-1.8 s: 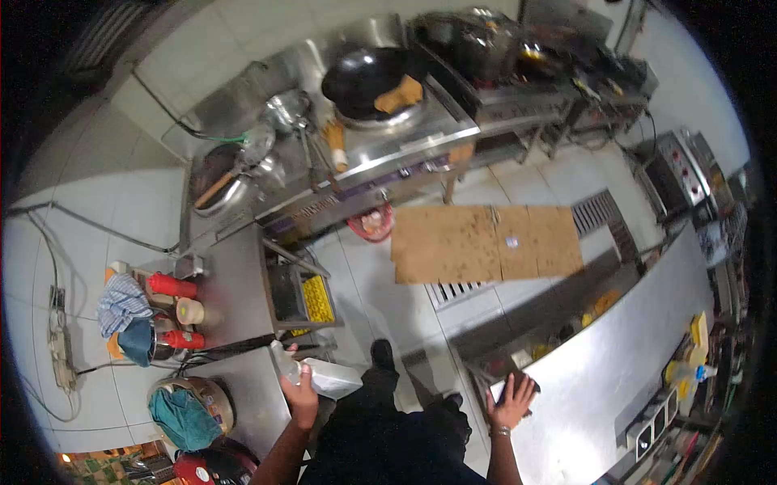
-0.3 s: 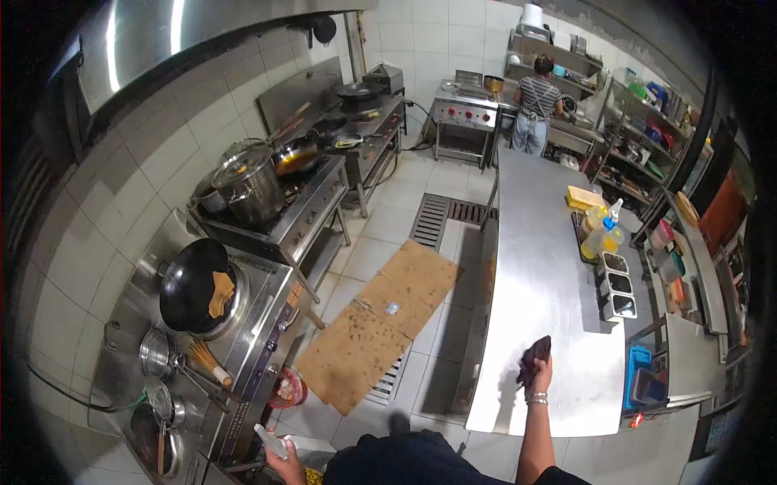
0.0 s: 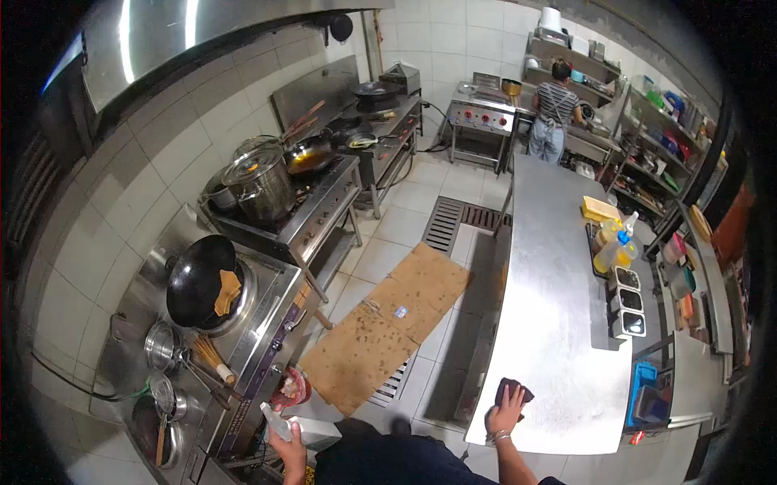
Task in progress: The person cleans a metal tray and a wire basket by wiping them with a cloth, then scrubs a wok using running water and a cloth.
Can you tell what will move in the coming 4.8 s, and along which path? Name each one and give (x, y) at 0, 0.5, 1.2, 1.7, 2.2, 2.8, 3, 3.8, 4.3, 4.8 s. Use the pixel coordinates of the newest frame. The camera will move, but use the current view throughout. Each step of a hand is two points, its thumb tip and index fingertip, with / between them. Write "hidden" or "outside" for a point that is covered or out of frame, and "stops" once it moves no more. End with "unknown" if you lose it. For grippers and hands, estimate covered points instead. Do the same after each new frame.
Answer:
white spray bottle: (308, 432) (326, 372) (516, 301) (547, 311) (532, 318) stops
dark maroon cloth: (512, 392) (505, 382) (478, 408) (500, 382) (457, 315) (393, 281) (393, 283) (415, 267) (441, 226) (489, 207)
large black wok: (202, 281) (202, 281) (202, 281) (202, 281) (202, 281) (204, 282) (190, 269) (176, 241) (323, 174) (385, 101)
tan cloth: (227, 291) (227, 291) (227, 291) (227, 291) (227, 291) (224, 285) (193, 257) (148, 183) (310, 98) (382, 54)
left hand: (295, 420)/(279, 407) (322, 358)/(304, 342) (520, 298)/(519, 276) (542, 315)/(546, 283) (310, 282)/(299, 277) (227, 283)/(222, 284) (192, 254)/(190, 259) (147, 166)/(147, 175) (313, 87)/(308, 95) (383, 49)/(380, 54)
right hand: (498, 404)/(509, 384) (496, 376)/(510, 362) (483, 386)/(487, 375) (503, 373)/(506, 365) (455, 310)/(452, 302) (392, 280)/(389, 271) (393, 283)/(390, 273) (412, 262)/(411, 254) (440, 216)/(440, 211) (486, 195)/(488, 192)

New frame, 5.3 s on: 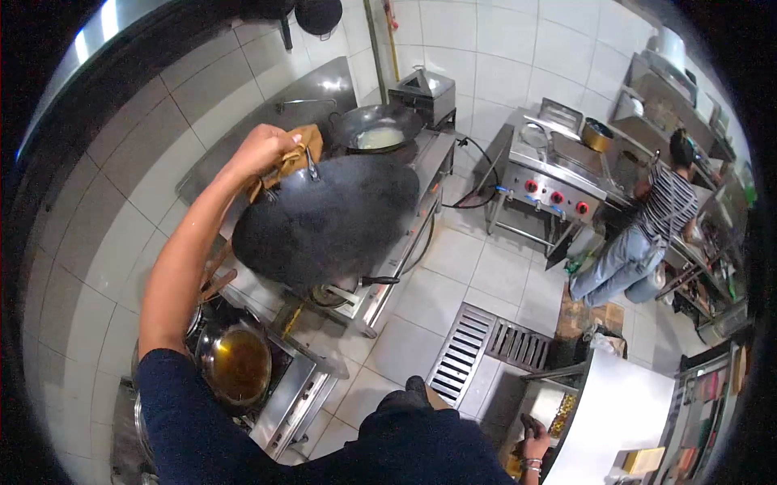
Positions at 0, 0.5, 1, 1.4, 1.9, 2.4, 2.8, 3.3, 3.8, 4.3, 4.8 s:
dark maroon cloth: (531, 426) (539, 330) (509, 207) (397, 182) (317, 216) stops
large black wok: (325, 221) (309, 185) (310, 207) stops
tan cloth: (291, 155) (320, 169) (344, 229) (344, 226) (343, 232) stops
thin metal rod: hidden hidden hidden hidden (379, 210) (400, 253) (420, 295) (448, 354) (478, 442) (482, 466) (483, 480)
left hand: (298, 136)/(283, 154) (322, 167)/(316, 166) (347, 226)/(346, 226) (354, 223)/(344, 217) (393, 255)/(380, 268) (498, 276)/(495, 287) (573, 359)/(572, 362) (552, 390)/(549, 413) (551, 463)/(564, 473) unknown
right hand: (529, 429)/(534, 419) (540, 326)/(539, 318) (507, 203)/(504, 199) (391, 160)/(386, 168) (370, 196)/(372, 194) (380, 225)/(382, 218) (413, 225)/(410, 223) (451, 339)/(447, 342) (472, 431)/(471, 433) (466, 456)/(465, 457) (482, 479)/(481, 478)

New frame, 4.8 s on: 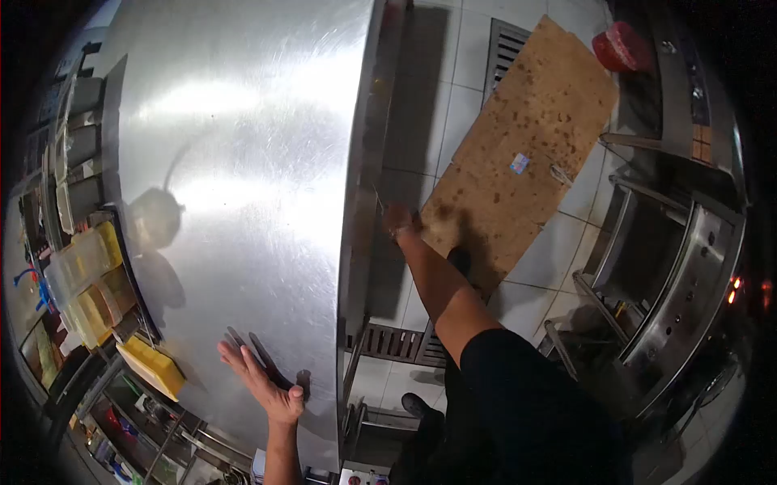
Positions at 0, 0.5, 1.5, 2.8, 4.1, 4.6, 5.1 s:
small frying pan with green brush: (598, 438) (598, 438) (598, 438) (594, 440) outside outside outside
right hand: (385, 206)/(385, 203) (407, 271)/(410, 263) unknown

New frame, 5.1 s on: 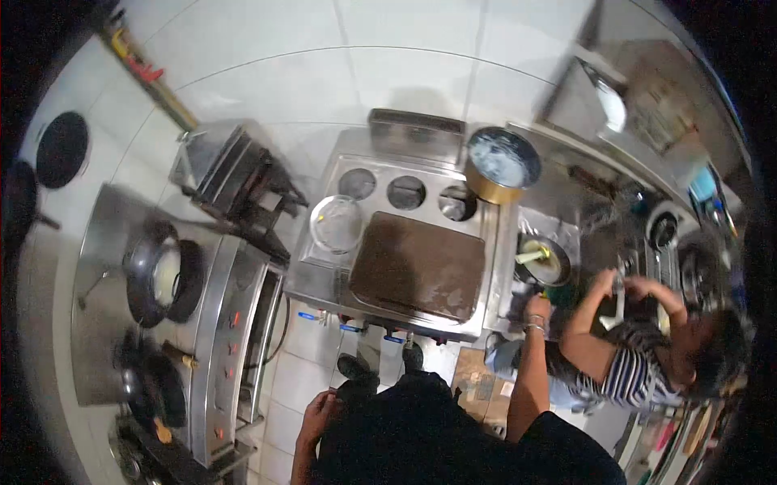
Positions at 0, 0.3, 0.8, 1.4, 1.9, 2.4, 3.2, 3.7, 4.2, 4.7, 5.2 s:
brown metal tray: (418, 266) (418, 266) (418, 266) (418, 266) (427, 270) (447, 273) (443, 271) (391, 272) (404, 248) (405, 264) (320, 291)
wire mesh basket: hidden hidden hidden hidden hidden hidden hidden (448, 325) (453, 290) (457, 309) (460, 319)
left hand: (332, 394)/(338, 391) (343, 426)/(344, 414) (345, 427)/(345, 415) (362, 320)/(365, 314) (347, 270)/(354, 281) (364, 258)/(359, 261) (380, 268)/(371, 259) (339, 302)/(350, 293) (367, 274)/(373, 267) (369, 283)/(376, 277) (286, 346)/(292, 327)
right hand: (536, 293)/(534, 299) (527, 284)/(529, 288) (521, 273)/(526, 284) (490, 259)/(513, 255) (471, 279)/(485, 272) (488, 284)/(499, 276) (490, 278)/(501, 256) (501, 232)/(499, 232) (498, 248)/(501, 250) (507, 246)/(501, 251) (558, 217)/(546, 231)

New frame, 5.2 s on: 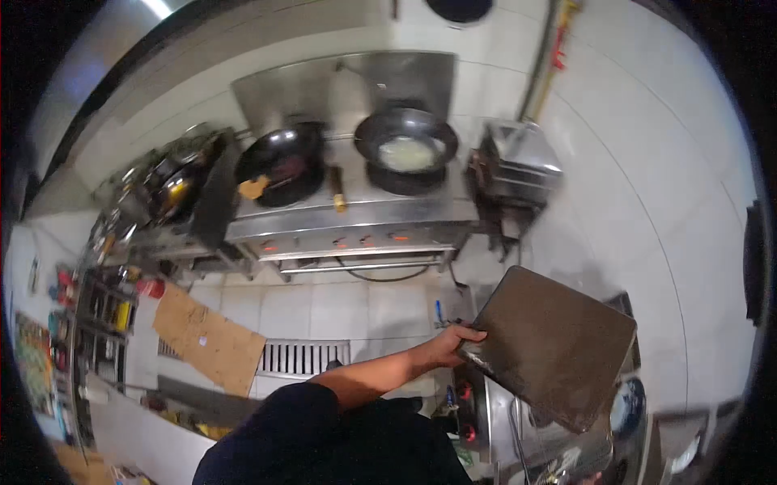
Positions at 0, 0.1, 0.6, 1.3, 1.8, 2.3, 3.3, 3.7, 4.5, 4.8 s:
brown metal tray: (549, 347) (510, 321) (265, 280) (159, 329) (131, 322) (121, 370) (123, 446) (97, 394) (77, 325) (66, 322)
wire mesh basket: (559, 446) (563, 428) (382, 255) (226, 287) (190, 276) (129, 274) (115, 400) (114, 404) (112, 410) (112, 410)
left hand: (481, 332)/(494, 328) (436, 318)/(449, 311) (259, 306)/(262, 301) (170, 357)/(171, 355) (142, 348)/(144, 349) (139, 391)/(143, 395) (139, 444)/(142, 448) unknown
right hand: (612, 466)/(597, 466) (623, 453)/(609, 452) (508, 274)/(498, 283) (259, 237)/(259, 245) (203, 234)/(204, 238) (110, 258)/(114, 256) (117, 393)/(116, 397) unknown

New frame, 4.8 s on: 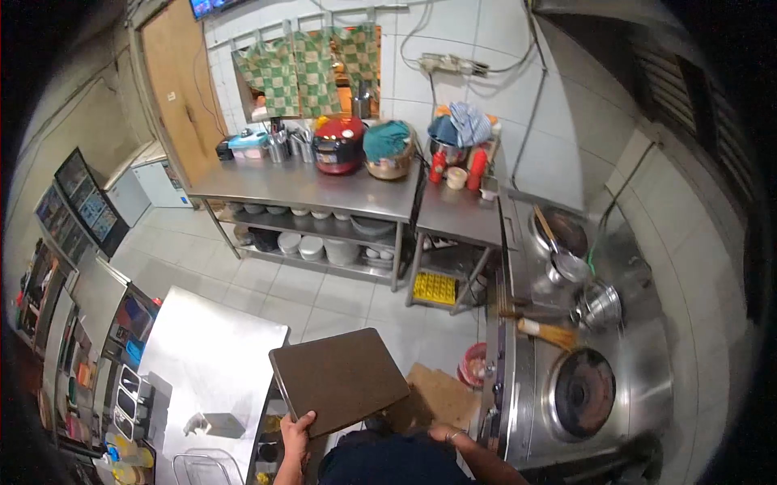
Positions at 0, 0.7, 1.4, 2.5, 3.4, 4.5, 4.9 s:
brown metal tray: (339, 380) (305, 287) (298, 252) (272, 261) (279, 275) (261, 296) (244, 292)
teal cloth: (385, 139) (385, 139) (348, 173) (271, 277) (311, 292) (296, 303) (287, 258)
left hand: (310, 414)/(309, 405) (315, 313)/(306, 320) (306, 271)/(291, 273) (314, 290)/(288, 292) (316, 295)/(283, 296) (310, 299)/(279, 309) (263, 338)/(253, 344)
right hand: (426, 431)/(432, 425) (393, 146)/(412, 149) (359, 154)/(348, 153) (300, 271)/(275, 267) (313, 275)/(296, 283) (281, 290)/(263, 282) (276, 237)/(279, 239)

